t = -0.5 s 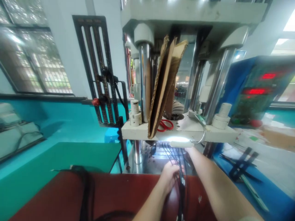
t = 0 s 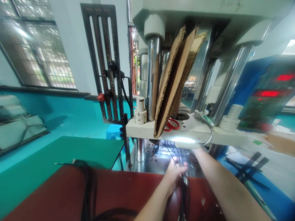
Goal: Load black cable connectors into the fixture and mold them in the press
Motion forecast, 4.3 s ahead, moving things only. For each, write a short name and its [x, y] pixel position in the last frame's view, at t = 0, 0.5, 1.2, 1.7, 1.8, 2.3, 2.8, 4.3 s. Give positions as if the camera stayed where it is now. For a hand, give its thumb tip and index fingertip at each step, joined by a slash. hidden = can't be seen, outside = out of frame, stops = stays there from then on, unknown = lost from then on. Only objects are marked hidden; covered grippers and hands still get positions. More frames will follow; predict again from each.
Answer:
metal fixture bar: hidden hidden [233, 184] [250, 213] [251, 217] [228, 201] stops
black cable bundle: [184, 187] [205, 191] outside [195, 205] [170, 181] [151, 179] [143, 176] [95, 185]
black cable bundle: [91, 190] [91, 190] [91, 190] [91, 190] [91, 190] [91, 190] hidden outside
white plastic runner: hidden hidden [238, 189] [252, 213] [246, 212] hidden hidden hidden
left hand: [188, 168]/[182, 159] [190, 160]/[197, 162] outside [172, 179]/[174, 178] [145, 163]/[149, 164] [124, 161]/[132, 160] unknown

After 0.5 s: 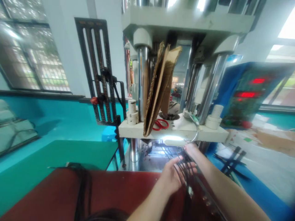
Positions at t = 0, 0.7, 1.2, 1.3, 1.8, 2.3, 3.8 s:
metal fixture bar: hidden [217, 176] [231, 201] [233, 205] [213, 193] stops
black cable bundle: [187, 181] outside [177, 192] [158, 175] [140, 173] [134, 172] [88, 186]
black cable bundle: [84, 190] [84, 190] [84, 190] [84, 190] [84, 190] hidden outside
white plastic runner: hidden [220, 180] [233, 200] [228, 201] hidden hidden hidden
left hand: [179, 156]/[185, 158] outside [155, 169]/[158, 170] [134, 159]/[138, 159] [115, 158]/[123, 157] unknown
right hand: [182, 133]/[179, 137] [248, 179]/[247, 183] outside/[262, 219] outside [160, 200]/[161, 172] [130, 183]/[133, 184] [124, 181]/[118, 179]

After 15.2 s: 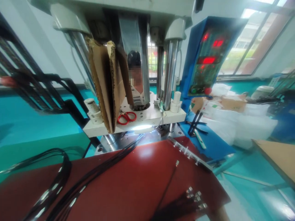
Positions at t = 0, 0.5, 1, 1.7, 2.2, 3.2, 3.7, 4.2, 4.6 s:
black cable bundle: [175, 207] [175, 207] [169, 213] [185, 215] [186, 212] [175, 189] [178, 192] [179, 203] [180, 202]
white plastic runner: [186, 151] [186, 151] [186, 151] [187, 133] hidden hidden hidden hidden hidden
right hand: [203, 191]/[203, 183] [202, 199]/[199, 193] [207, 175]/[200, 176] [199, 133]/[195, 137] [204, 163]/[205, 156] [194, 159]/[195, 157] [229, 178]/[217, 170] [215, 176]/[206, 160] [180, 171]/[169, 170]

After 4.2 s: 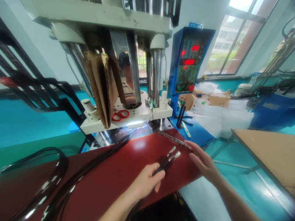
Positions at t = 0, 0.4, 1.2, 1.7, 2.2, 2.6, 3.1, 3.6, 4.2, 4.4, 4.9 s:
metal fixture bar: [177, 141] [177, 141] [177, 141] [174, 139] [163, 150] [158, 149] [157, 151] stops
black cable bundle: [161, 167] [164, 169] [162, 164] [151, 160] [147, 166] [149, 167] [147, 169] [145, 169] [145, 171] [143, 172] [140, 176]
left hand: [164, 171]/[162, 179] [167, 167]/[167, 163] [169, 155]/[169, 158] [163, 155]/[158, 159] [161, 160]/[155, 165] [163, 162]/[160, 167] [157, 158]/[158, 164] [157, 161]/[154, 163] [159, 159]/[158, 163] [158, 158]/[157, 164] [159, 157]/[154, 163]
right hand: [192, 152]/[187, 142] [165, 149]/[157, 151] [157, 141]/[152, 147] [182, 144]/[179, 139] [167, 154]/[166, 158] [164, 153]/[159, 155] [162, 155]/[158, 153] [164, 155]/[160, 150] [161, 157]/[158, 151] [160, 158]/[157, 152] [162, 156]/[159, 151]

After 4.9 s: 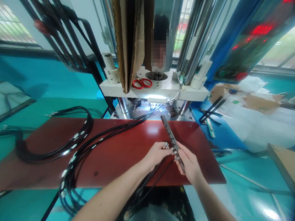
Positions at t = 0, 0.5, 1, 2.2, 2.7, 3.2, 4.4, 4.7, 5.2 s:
metal fixture bar: [173, 142] [167, 144] [169, 145] [166, 145] [166, 146] [167, 145] [165, 146] [166, 147] [163, 148]
black cable bundle: [156, 165] [153, 168] [147, 166] [149, 168] [149, 169] [147, 167] [147, 168] [148, 170] [145, 169]
left hand: [177, 150]/[169, 153] [172, 152]/[169, 154] [157, 142]/[156, 143] [165, 150]/[164, 152] [165, 149]/[164, 151] [158, 138]/[159, 141] [159, 140]/[156, 145] [155, 138]/[153, 145] [157, 140]/[153, 146]
right hand: [179, 149]/[175, 141] [174, 152]/[170, 143] [176, 150]/[172, 143] [173, 152]/[169, 145] [173, 152]/[169, 146] [174, 151]/[171, 144] [172, 153]/[168, 145] [174, 153]/[170, 146] [171, 155]/[167, 147]

